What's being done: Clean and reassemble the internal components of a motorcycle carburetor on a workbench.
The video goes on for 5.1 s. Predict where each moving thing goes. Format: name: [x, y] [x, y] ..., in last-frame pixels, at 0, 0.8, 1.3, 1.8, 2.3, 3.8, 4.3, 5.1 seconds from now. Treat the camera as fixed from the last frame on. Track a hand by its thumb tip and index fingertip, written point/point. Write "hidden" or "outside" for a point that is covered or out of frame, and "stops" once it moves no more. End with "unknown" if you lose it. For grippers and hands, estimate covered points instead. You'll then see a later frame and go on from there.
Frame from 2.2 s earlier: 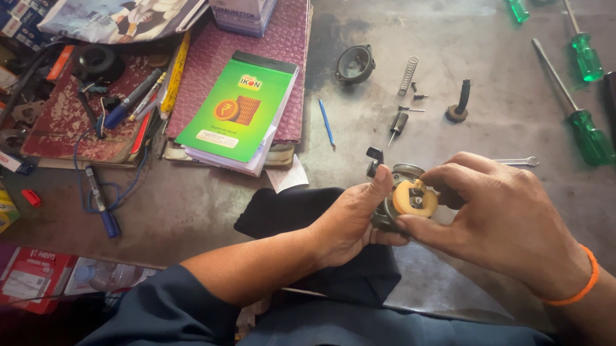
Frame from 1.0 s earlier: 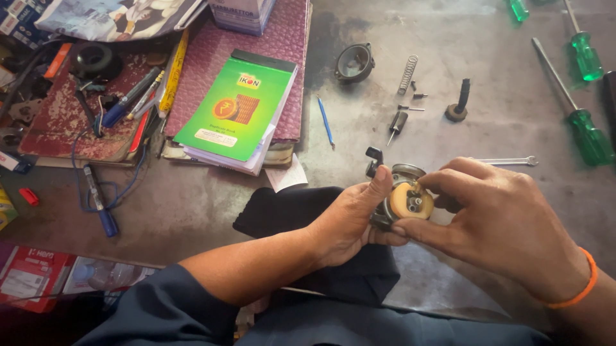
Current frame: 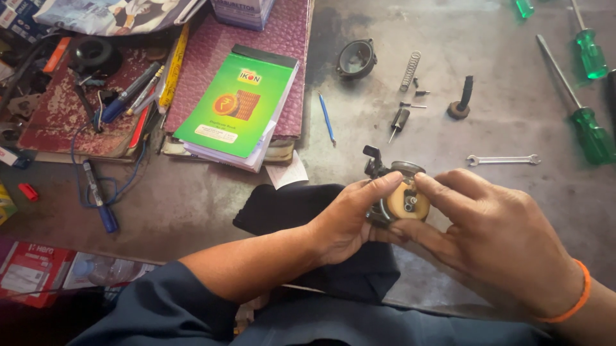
grey metal carburetor body: [395, 198] [406, 191] [409, 199] [411, 200] [409, 201] [408, 203] stops
yellow ring-shaped float: [408, 201] [427, 192] [425, 197] [427, 198] stops
left hand: [391, 173]/[418, 184] [399, 185]/[414, 195] [385, 185]/[370, 148] [410, 239]/[414, 175] [411, 230]/[415, 178] [410, 226]/[415, 180] [414, 234]/[413, 176] [423, 235]/[416, 180]
right hand: [399, 239]/[414, 176] [424, 218]/[421, 164] [423, 227]/[422, 173] [426, 230]/[445, 172] [426, 217]/[430, 184] [420, 217]/[431, 188] [421, 219]/[431, 193] [418, 222]/[424, 185]

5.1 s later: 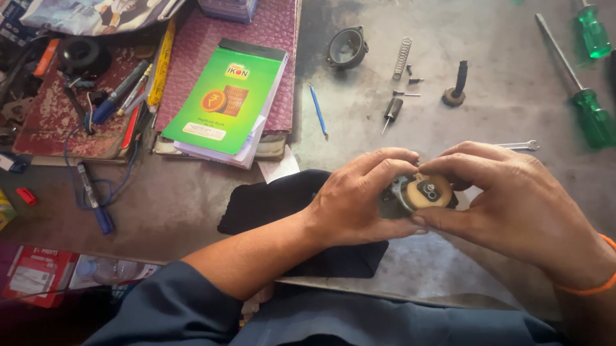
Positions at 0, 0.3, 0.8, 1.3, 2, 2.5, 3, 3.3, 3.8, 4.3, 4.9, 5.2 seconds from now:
grey metal carburetor body: [406, 196] [406, 196] [417, 196] [420, 192] [410, 191] [408, 192] stops
yellow ring-shaped float: [428, 191] [430, 191] [490, 151] [487, 144] [436, 187] [434, 188] [432, 187] stops
right hand: [417, 213]/[423, 174] [422, 209]/[428, 162] [475, 165]/[497, 119] [475, 160]/[496, 108] [427, 209]/[441, 158] [423, 208]/[438, 160] [421, 207]/[435, 159] [421, 208]/[433, 159] [420, 208]/[431, 171] [420, 210]/[430, 178] [422, 211]/[431, 185] [417, 208]/[429, 176]

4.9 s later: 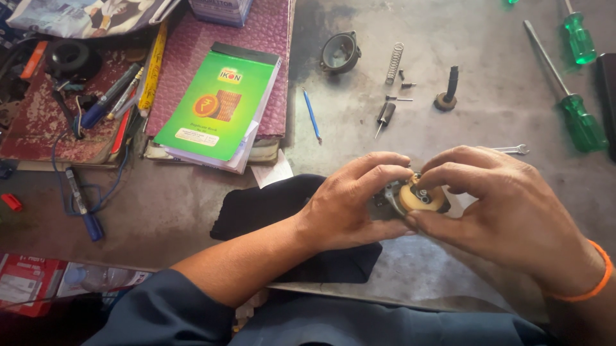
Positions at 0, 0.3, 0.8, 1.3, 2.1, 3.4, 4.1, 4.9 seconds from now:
grey metal carburetor body: [398, 199] [399, 200] [409, 202] [407, 206] [407, 204] [411, 199] stops
thin metal hinge pin: [405, 99] [405, 99] [405, 99] [402, 101] hidden [421, 173] stops
left hand: [412, 230]/[410, 173] [412, 230]/[409, 173] [414, 240]/[410, 170] [409, 241]/[405, 176] [407, 242]/[408, 175] [412, 237]/[416, 176] stops
right hand: [414, 215]/[423, 190] [409, 213]/[422, 181] [426, 220]/[436, 154] [416, 97]/[408, 84] [434, 136]/[427, 119] [435, 167]/[419, 166] [432, 169]/[416, 169] [439, 174]/[421, 170]

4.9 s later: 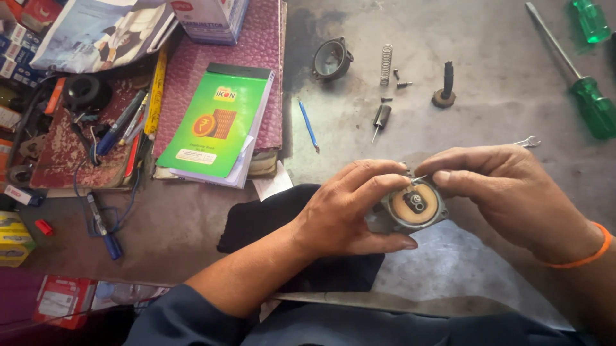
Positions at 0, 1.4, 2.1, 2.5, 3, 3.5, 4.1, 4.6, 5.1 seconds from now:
left hand: [412, 245]/[408, 182] [418, 237]/[404, 181] [416, 229]/[400, 182] [410, 228]/[401, 182] [408, 229]/[399, 182] [409, 226]/[402, 181] [407, 235]/[387, 184] [409, 236]/[394, 185] [409, 237]/[396, 183]
right hand: [439, 176]/[421, 172] [437, 222]/[415, 167] [434, 181]/[419, 178] [433, 182]/[418, 182] [438, 186]/[425, 179] [436, 188]/[419, 181] [438, 186]/[415, 178] [437, 189]/[417, 183] [441, 200]/[420, 181]

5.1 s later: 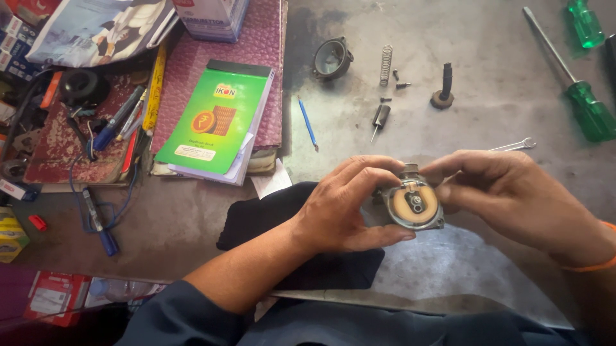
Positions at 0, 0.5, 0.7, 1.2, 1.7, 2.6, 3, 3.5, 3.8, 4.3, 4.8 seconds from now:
left hand: [409, 236]/[397, 182] [407, 236]/[395, 167] [407, 237]/[396, 167] [407, 236]/[396, 167] [407, 236]/[395, 172] [406, 238]/[393, 179] [406, 239]/[394, 179] [406, 241]/[395, 180] [409, 240]/[397, 179] [408, 238]/[397, 182] [410, 239]/[402, 183]
right hand: [441, 199]/[420, 181] [426, 231]/[418, 160] [422, 233]/[418, 157] [427, 233]/[421, 155] [424, 235]/[422, 154] [428, 233]/[424, 157] [423, 235]/[419, 158] [433, 225]/[425, 157] [429, 228]/[425, 157] [421, 238]/[413, 165] [424, 239]/[412, 175]

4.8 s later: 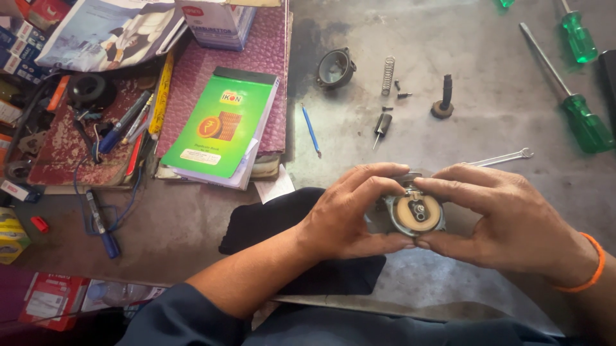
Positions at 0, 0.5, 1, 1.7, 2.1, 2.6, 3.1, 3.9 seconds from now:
right hand: [422, 244]/[411, 181] [424, 239]/[413, 178] [424, 236]/[415, 166] [426, 247]/[413, 181] [422, 240]/[412, 175] [425, 237]/[417, 169] stops

